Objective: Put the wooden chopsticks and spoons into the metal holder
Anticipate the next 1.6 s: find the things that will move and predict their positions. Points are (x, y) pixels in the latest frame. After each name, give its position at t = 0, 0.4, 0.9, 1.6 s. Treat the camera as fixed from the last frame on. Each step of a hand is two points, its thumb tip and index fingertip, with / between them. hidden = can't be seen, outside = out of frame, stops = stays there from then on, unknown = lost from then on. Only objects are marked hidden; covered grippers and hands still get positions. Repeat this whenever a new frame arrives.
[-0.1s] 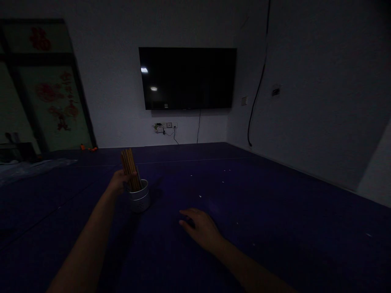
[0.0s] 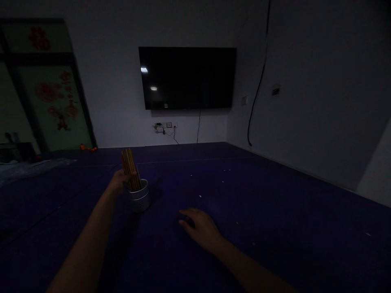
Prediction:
bundle of wooden chopsticks: (131, 170) (130, 169) (128, 168) (123, 166)
left hand: (138, 174)/(135, 172) (137, 172)/(135, 171) (136, 170)/(132, 169) (130, 165)/(128, 165)

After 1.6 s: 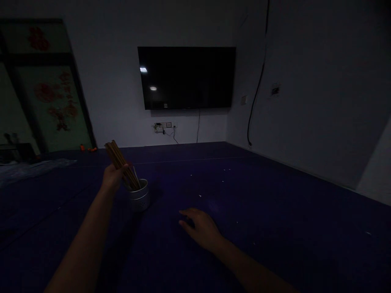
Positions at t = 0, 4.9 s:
bundle of wooden chopsticks: (123, 166) (110, 208)
left hand: (130, 165)/(128, 165) (116, 194)/(116, 192)

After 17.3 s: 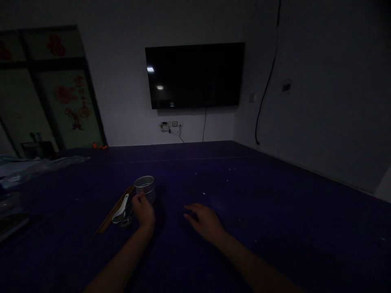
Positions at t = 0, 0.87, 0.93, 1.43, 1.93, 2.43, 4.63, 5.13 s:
bunch of white and metal spoons: (124, 210) (124, 210) (124, 210) (124, 210) (124, 210) (127, 208) (133, 209) (133, 208)
round metal holder: (145, 190) (146, 181) stops

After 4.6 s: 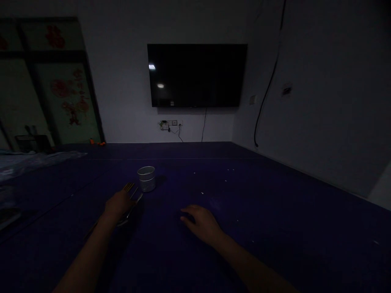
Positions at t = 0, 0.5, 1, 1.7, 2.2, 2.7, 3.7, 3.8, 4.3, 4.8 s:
bunch of white and metal spoons: (131, 207) (131, 205) (134, 199) (130, 205) (130, 205) (130, 205) (134, 198) (134, 198) (130, 205) (126, 204)
left hand: (135, 203)/(128, 202) (132, 207)/(129, 205) (135, 201)/(132, 204) (125, 198)/(121, 202) (127, 197)/(123, 201) (128, 195)/(127, 199) (135, 204)/(135, 205) (134, 204)/(135, 205) (130, 195)/(130, 198) (123, 196)/(114, 205)

